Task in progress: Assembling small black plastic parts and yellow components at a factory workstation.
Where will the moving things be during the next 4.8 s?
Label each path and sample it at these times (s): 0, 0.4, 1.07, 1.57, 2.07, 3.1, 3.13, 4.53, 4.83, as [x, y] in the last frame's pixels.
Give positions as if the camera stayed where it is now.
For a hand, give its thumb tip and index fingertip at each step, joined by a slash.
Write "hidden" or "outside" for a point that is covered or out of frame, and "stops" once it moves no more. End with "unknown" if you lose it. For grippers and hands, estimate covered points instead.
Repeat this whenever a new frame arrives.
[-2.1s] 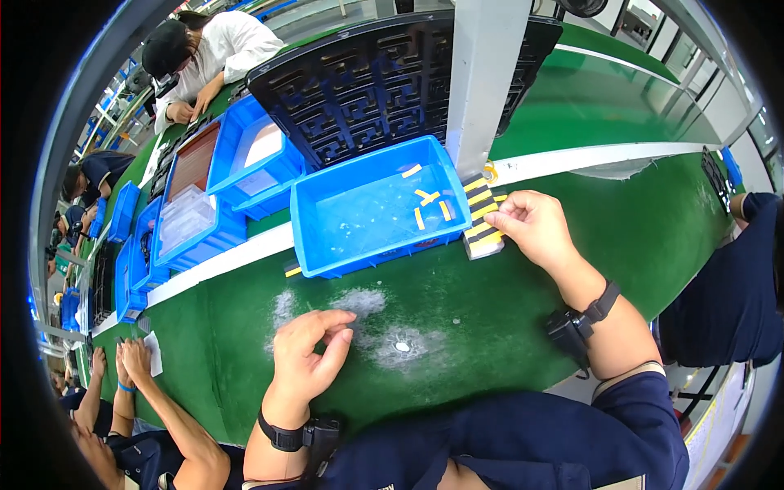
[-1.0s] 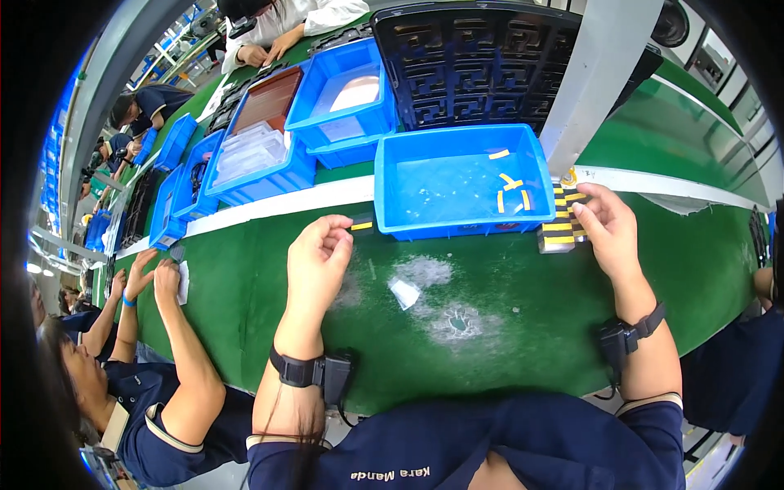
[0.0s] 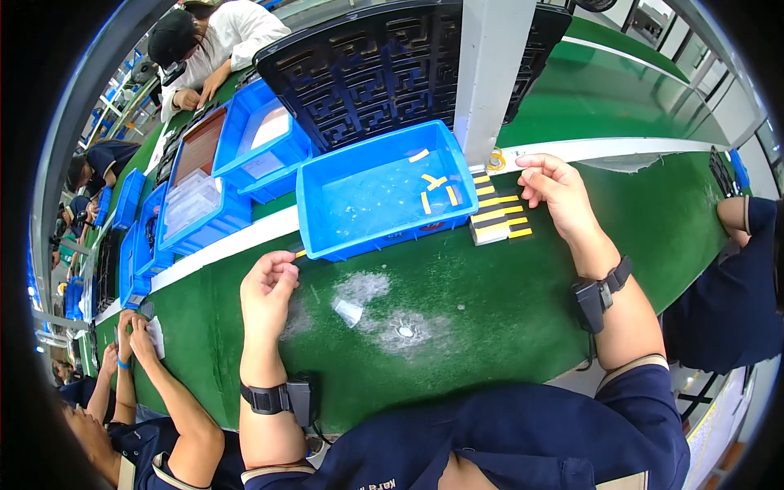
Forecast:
shallow blue tray with yellow strips: [386, 191] [386, 191] [386, 191] [386, 191] [386, 191] [390, 223] stops
blue bin with white label and pale sheets: [260, 136] [260, 136] [260, 136] [260, 136] [259, 119] [190, 147] stops
left hand: [291, 268]/[292, 258] [295, 274]/[294, 262] [298, 275]/[298, 263] [287, 261]/[283, 244] [248, 168]/[237, 153] [270, 157]/[275, 146] [269, 159]/[275, 146] [270, 190]/[271, 128] [267, 185]/[265, 122]
right hand: [526, 174]/[516, 164] [518, 238]/[506, 199] [511, 213]/[504, 187] [522, 193]/[512, 170] [521, 192]/[518, 166] [466, 279]/[450, 260] stops

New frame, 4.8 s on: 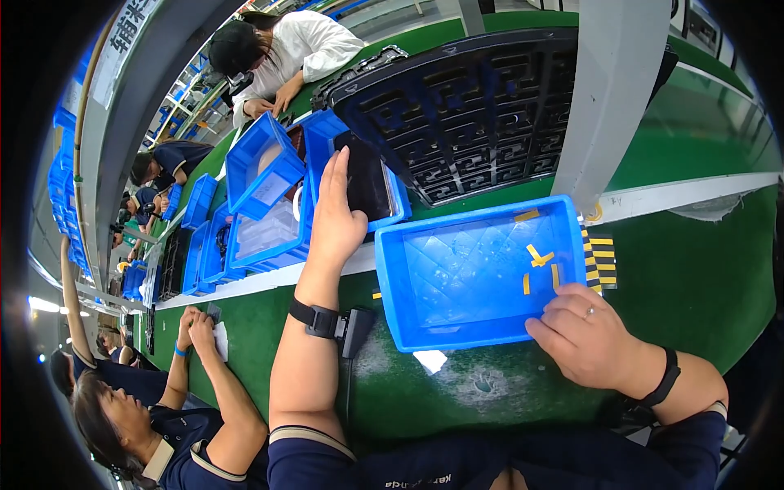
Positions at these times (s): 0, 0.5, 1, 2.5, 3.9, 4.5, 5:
shallow blue tray with yellow strips: [481, 274] [482, 268] hidden [482, 266] [481, 262] [478, 254] [480, 247]
left hand: [349, 215]/[346, 149] [354, 199]/[361, 149] [352, 194]/[353, 148] [356, 192]/[353, 148] [353, 189]/[354, 153] [345, 194]/[349, 156] [350, 195]/[357, 158]

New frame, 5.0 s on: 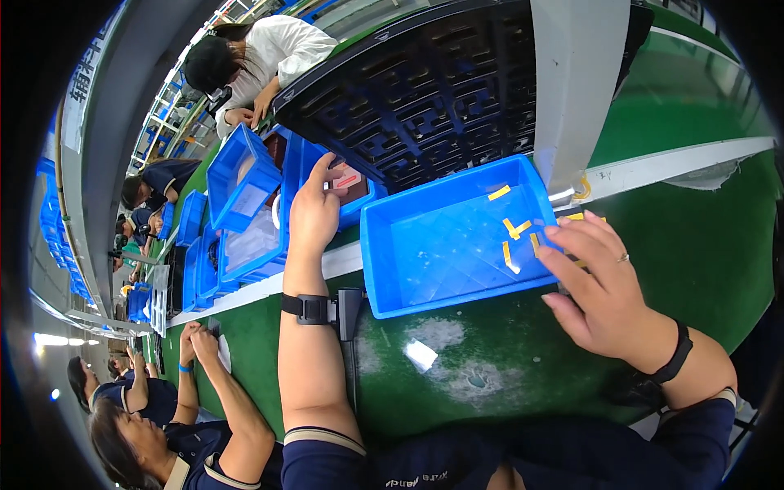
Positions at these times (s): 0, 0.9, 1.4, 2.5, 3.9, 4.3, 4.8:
blue bin with white label and pale sheets: [243, 179] [241, 177] [257, 132] [315, 166] [311, 174] stops
left hand: [328, 196]/[331, 159] [235, 219]/[219, 209] [243, 189]/[231, 184] [296, 217]/[288, 199] unknown
right hand: [556, 299]/[542, 255] [600, 298]/[599, 256] [582, 295]/[570, 256] [578, 293]/[570, 240] [505, 363]/[474, 355] [502, 365]/[472, 358] [491, 385]/[464, 384]

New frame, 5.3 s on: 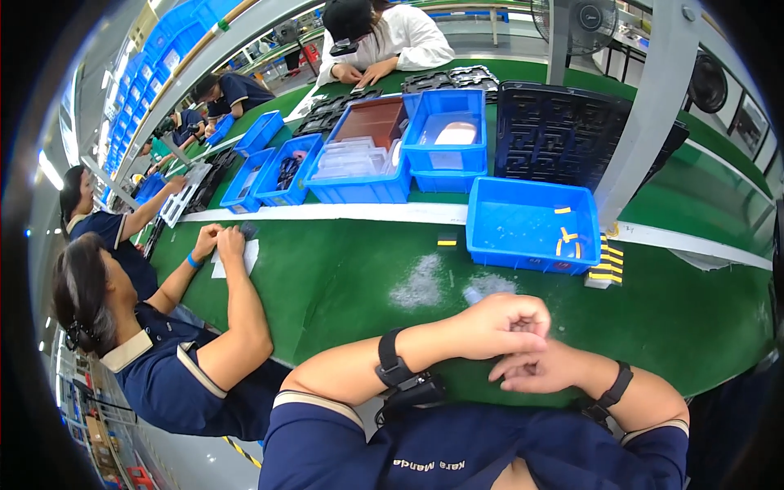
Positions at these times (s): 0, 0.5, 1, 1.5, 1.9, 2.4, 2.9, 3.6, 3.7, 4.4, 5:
left hand: [544, 346]/[538, 339] [533, 342]/[529, 347] [524, 342]/[521, 340] [513, 337]/[514, 332] [509, 335]/[510, 330] [500, 337]/[505, 327] [501, 342]/[496, 334] [520, 349]/[519, 343] [523, 347]/[523, 340] [528, 344]/[525, 337] [524, 340]/[523, 335]
right hand: [505, 391]/[494, 383] [518, 389]/[505, 383] [516, 384]/[502, 378] [505, 379]/[491, 373] [501, 376]/[487, 370] [502, 381]/[482, 372] [500, 382]/[480, 374] [516, 382]/[498, 377] [519, 385]/[502, 379] [524, 379]/[508, 371] [516, 377]/[498, 368]

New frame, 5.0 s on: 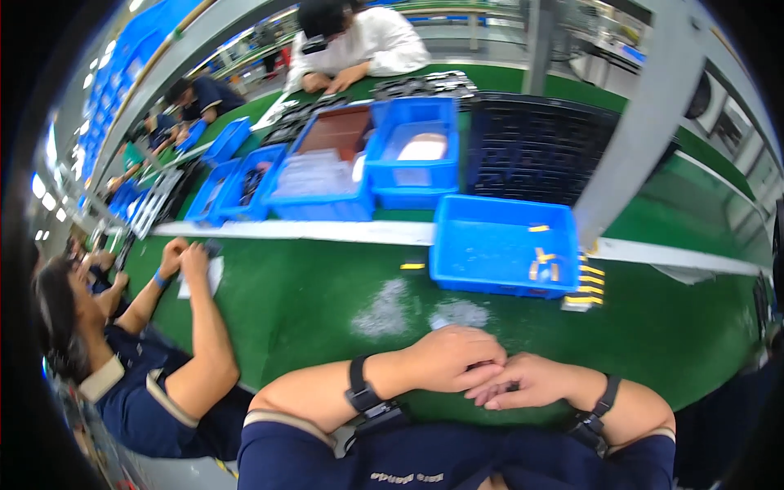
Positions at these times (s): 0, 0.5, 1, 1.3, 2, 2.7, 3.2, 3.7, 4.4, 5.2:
left hand: [497, 370]/[496, 365] [479, 370]/[482, 361] [468, 363]/[473, 351] [461, 318]/[465, 298] [459, 300]/[461, 258] [451, 311]/[473, 272] [455, 313]/[478, 274] [457, 319]/[481, 277] [443, 308]/[466, 266] [509, 400]/[540, 389]
right hand: [490, 407]/[470, 398] [470, 404]/[450, 393] [464, 402]/[448, 390] [459, 387]/[441, 376] [446, 367]/[435, 357] [684, 342]/[682, 326] unknown

